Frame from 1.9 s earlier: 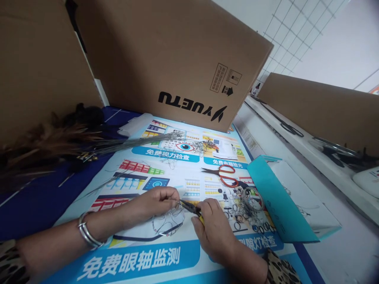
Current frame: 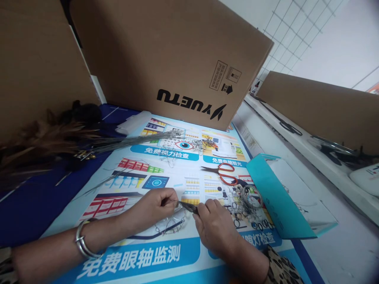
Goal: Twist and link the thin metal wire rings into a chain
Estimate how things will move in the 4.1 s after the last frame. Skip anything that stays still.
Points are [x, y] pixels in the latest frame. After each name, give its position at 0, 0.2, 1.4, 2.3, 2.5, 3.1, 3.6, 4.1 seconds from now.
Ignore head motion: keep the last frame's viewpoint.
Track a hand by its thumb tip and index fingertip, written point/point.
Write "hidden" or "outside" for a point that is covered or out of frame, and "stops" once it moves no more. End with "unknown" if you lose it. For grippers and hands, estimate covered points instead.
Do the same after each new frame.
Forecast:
left hand: [173, 206]/[170, 209] [174, 205]/[171, 208] [179, 200]/[175, 206] [180, 198]/[175, 206] [180, 201]/[176, 208] [181, 200]/[177, 207] [182, 198]/[176, 205] [181, 196]/[176, 203]

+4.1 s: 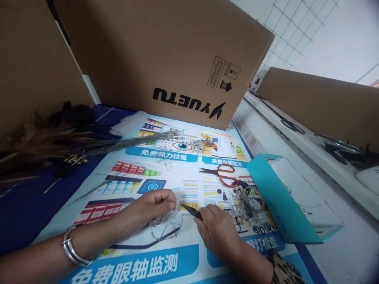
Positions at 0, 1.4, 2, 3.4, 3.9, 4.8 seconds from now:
left hand: [178, 202]/[173, 209] [181, 211]/[177, 216] [179, 208]/[177, 213] [177, 210]/[175, 215] [178, 213]/[174, 218] [177, 213]/[173, 219]

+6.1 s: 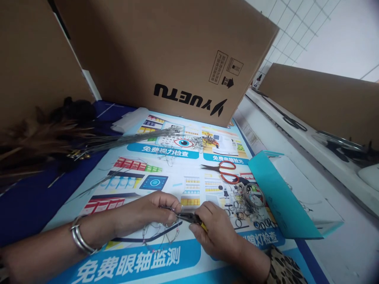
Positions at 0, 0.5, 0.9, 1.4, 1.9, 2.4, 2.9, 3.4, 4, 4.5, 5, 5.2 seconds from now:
yellow-handled needle-nose pliers: [197, 219] [195, 222] [195, 225] [195, 225] [198, 218] [198, 219] [197, 219] [197, 220] [200, 214] [199, 212] [200, 214] [199, 215]
linked thin wire ring piece: [161, 230] [158, 238] [157, 243] [157, 243] [160, 232] [159, 232] [159, 233] [160, 233] [167, 222] [167, 220] [164, 222] [164, 223]
left hand: [178, 219]/[177, 219] [175, 226]/[177, 224] [176, 230]/[177, 229] [176, 231]/[177, 229] [176, 220]/[177, 220] [176, 219]/[178, 221] [176, 220]/[178, 222] [177, 220]/[177, 223] [183, 211]/[178, 214] [183, 207]/[177, 212] [181, 211]/[174, 215] [180, 212]/[175, 216]
right hand: [192, 225]/[197, 223] [190, 229]/[195, 225] [189, 231]/[195, 228] [189, 231]/[195, 227] [193, 223]/[196, 220] [192, 224]/[196, 220] [191, 225]/[197, 220] [192, 226]/[198, 221] [195, 219]/[201, 217] [195, 216]/[202, 215] [194, 218]/[200, 216] [194, 220]/[200, 217]

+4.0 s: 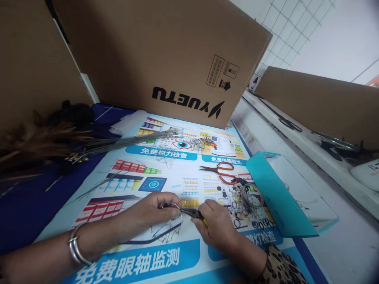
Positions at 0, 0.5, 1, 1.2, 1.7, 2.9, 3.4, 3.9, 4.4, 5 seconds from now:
yellow-handled needle-nose pliers: [198, 215] [198, 213] [198, 215] [198, 216] [201, 209] [200, 209] [199, 213] [197, 218] [198, 212] [202, 205]
linked thin wire ring piece: [166, 222] [166, 221] [164, 223] [163, 224] [169, 216] [167, 217] [165, 225] [162, 232] [165, 222] [169, 209]
left hand: [182, 212]/[177, 215] [182, 208]/[176, 213] [180, 212]/[173, 216] [179, 213]/[174, 217] [181, 207]/[180, 208] [180, 206]/[179, 210] [181, 214]/[177, 218] [177, 221]/[174, 225] [180, 210]/[177, 215] [179, 198]/[177, 204]
right hand: [193, 219]/[200, 218] [194, 217]/[200, 216] [193, 219]/[199, 216] [193, 221]/[199, 218] [198, 213]/[203, 213] [196, 213]/[200, 210] [193, 218]/[198, 216] [191, 223]/[198, 221] [193, 216]/[199, 215] [199, 209]/[201, 206]

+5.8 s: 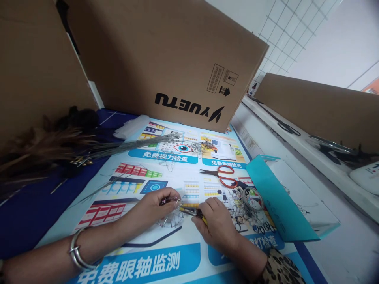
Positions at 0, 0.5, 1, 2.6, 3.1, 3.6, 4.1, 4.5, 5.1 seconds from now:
linked thin wire ring piece: [171, 211] [171, 211] [173, 207] hidden [167, 198] [167, 192] stops
right hand: [194, 218]/[199, 215] [193, 220]/[199, 217] [197, 214]/[199, 209] [198, 214]/[196, 204] stops

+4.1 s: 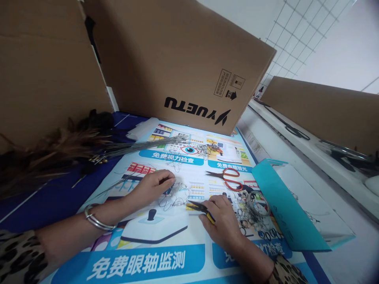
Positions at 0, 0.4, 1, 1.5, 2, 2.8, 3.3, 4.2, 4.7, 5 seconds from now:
linked thin wire ring piece: [174, 194] [174, 194] [173, 193] [176, 181] stops
left hand: [174, 179]/[173, 185] [174, 182]/[174, 185] [173, 180]/[172, 185] [173, 171]/[170, 177] [169, 169]/[168, 174] [170, 169]/[169, 173] [167, 169]/[169, 169] [161, 183]/[165, 184] [165, 182]/[169, 186] [166, 183]/[169, 189]

